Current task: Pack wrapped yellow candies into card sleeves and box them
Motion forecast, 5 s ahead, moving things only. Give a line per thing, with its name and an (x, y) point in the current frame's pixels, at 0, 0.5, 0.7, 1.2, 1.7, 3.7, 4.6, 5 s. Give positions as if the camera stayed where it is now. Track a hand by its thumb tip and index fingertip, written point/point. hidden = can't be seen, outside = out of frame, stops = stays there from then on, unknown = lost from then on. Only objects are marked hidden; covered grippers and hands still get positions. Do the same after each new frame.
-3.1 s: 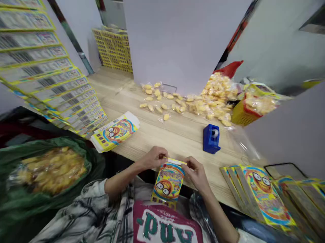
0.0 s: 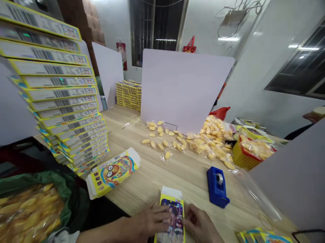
yellow cartoon-printed card box: (171, 220) (171, 211) stops
left hand: (157, 240)/(173, 224) (161, 147)/(154, 137) (163, 152)/(157, 141) (166, 160)/(160, 147) (178, 152)/(174, 149) (160, 149)/(159, 147) (170, 164)/(166, 153) (171, 158)/(167, 147)

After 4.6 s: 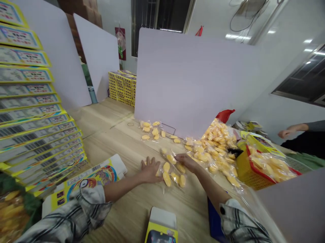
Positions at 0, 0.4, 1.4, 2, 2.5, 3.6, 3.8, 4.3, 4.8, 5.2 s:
yellow cartoon-printed card box: (162, 231) (162, 231) (162, 231) (162, 231) outside outside outside outside outside outside
wrapped yellow candy: hidden hidden (156, 200) (158, 217) hidden hidden hidden hidden hidden hidden
wrapped yellow candy: hidden hidden (176, 186) (173, 217) hidden hidden hidden hidden hidden hidden
wrapped yellow candy: hidden hidden hidden (190, 193) (190, 193) (190, 199) (189, 205) (182, 214) (172, 229) outside
wrapped yellow candy: hidden hidden hidden (158, 179) (158, 179) hidden hidden (162, 217) (161, 226) hidden
left hand: (163, 179)/(160, 163) (165, 172)/(162, 156) (158, 196)/(158, 187) (159, 213)/(163, 199) (163, 237)/outside (163, 184)/(170, 173) (172, 191)/(180, 186) (164, 205)/(164, 209) (163, 218)/(166, 223) (161, 228)/(165, 231)
right hand: (175, 157)/(178, 162) (182, 164)/(182, 167) (175, 192)/(177, 184) (171, 220)/(174, 209) outside (190, 202)/(193, 192) (192, 205)/(193, 198) (188, 214)/(194, 210) (177, 228)/(182, 224) outside

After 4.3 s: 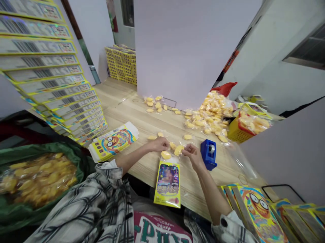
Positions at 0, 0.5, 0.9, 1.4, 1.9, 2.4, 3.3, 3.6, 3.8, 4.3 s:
yellow cartoon-printed card box: (168, 182) (168, 182) (168, 190) (168, 192) (165, 184) (159, 191) (156, 195) stops
wrapped yellow candy: (178, 150) (172, 159) (172, 167) hidden hidden hidden hidden hidden hidden hidden
left hand: (166, 148)/(166, 151) (166, 156)/(168, 158) (165, 161)/(168, 163) (166, 175)/(166, 152) (162, 170)/(161, 162) (158, 178)/(159, 177) (160, 176)/(159, 176) (159, 175)/(159, 177) (160, 176)/(160, 178) (160, 180)/(161, 179)
right hand: (182, 149)/(186, 148) (175, 158)/(179, 157) (177, 168)/(179, 168) (169, 174)/(166, 163) (172, 170)/(171, 161) (171, 178)/(169, 176) (169, 176)/(170, 180) (169, 178)/(169, 180) (169, 180)/(169, 181) (170, 180)/(170, 183)

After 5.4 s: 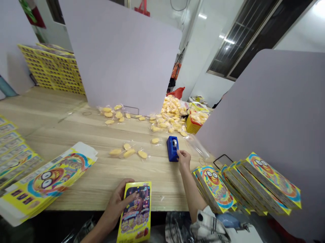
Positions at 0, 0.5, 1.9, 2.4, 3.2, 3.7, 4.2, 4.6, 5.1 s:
yellow cartoon-printed card box: (136, 211) (125, 208) (132, 193) (162, 191) (218, 188) stops
yellow cartoon-printed card box: (51, 180) (51, 180) (51, 180) (58, 177) (104, 181) (130, 176) (136, 209) (136, 216) (135, 222)
left hand: (138, 192)/(134, 183) (135, 185)/(132, 178) (136, 178)/(135, 163) (71, 184)/(59, 160) (111, 191)/(115, 165) (136, 188)/(123, 158) (136, 196)/(132, 175) (135, 185)/(133, 191) (138, 195)/(140, 190)
right hand: (177, 150)/(177, 152) (176, 156)/(175, 158) (147, 180)/(139, 177) unknown

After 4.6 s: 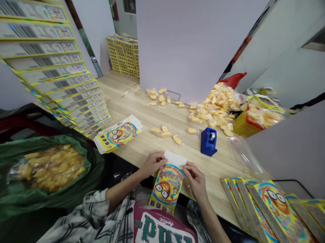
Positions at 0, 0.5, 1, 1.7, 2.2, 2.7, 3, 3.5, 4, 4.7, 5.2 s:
yellow cartoon-printed card box: (168, 184) (167, 188) (167, 188) (169, 187) (157, 172) (149, 176) (150, 175) (151, 180) (164, 173) stops
wrapped yellow candy: (155, 130) (155, 130) (155, 130) (155, 130) (155, 130) (155, 130) (155, 130) (155, 130) (155, 130) (155, 130) (162, 138)
wrapped yellow candy: (166, 134) (166, 134) (166, 134) (166, 134) (166, 134) (166, 134) (166, 134) (166, 134) (166, 134) (166, 134) (172, 140)
left hand: (168, 161)/(165, 164) (169, 170)/(171, 167) (171, 167)/(170, 168) (166, 171)/(169, 168) (163, 148)/(163, 142) (163, 151)/(163, 149) (166, 154)/(166, 151) (170, 162)/(171, 160) (171, 161)/(177, 151) (152, 144)/(158, 141) (152, 126)/(153, 128)
right hand: (184, 169)/(183, 168) (184, 174)/(183, 173) (183, 170)/(184, 173) (185, 172)/(183, 169) (213, 141)/(210, 146) unknown

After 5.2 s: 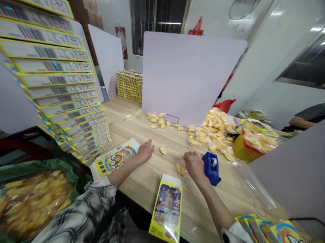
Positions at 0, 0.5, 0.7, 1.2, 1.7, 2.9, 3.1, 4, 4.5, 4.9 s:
yellow cartoon-printed card box: (167, 208) (167, 208) (167, 208) (162, 222) (163, 212) (164, 225) (164, 228) (166, 225) (166, 228) (164, 230)
wrapped yellow candy: (164, 164) (172, 174) (167, 178) hidden hidden hidden hidden hidden hidden hidden
wrapped yellow candy: (174, 166) (181, 174) (174, 179) hidden hidden hidden hidden hidden hidden hidden
left hand: (153, 150)/(154, 152) (172, 172)/(171, 167) (166, 175)/(170, 170) (165, 187)/(162, 187) (163, 152)/(163, 148) (167, 188)/(163, 193) (166, 203)/(162, 200) (168, 211)/(168, 196) (166, 209)/(165, 205) (164, 201)/(164, 194)
right hand: (185, 158)/(182, 159) (184, 174)/(186, 175) (178, 181)/(179, 176) (169, 193)/(173, 200) (179, 167)/(182, 164) (172, 189)/(171, 192) (168, 200)/(174, 206) (172, 204)/(172, 192) (180, 209)/(179, 205) (176, 206)/(176, 204)

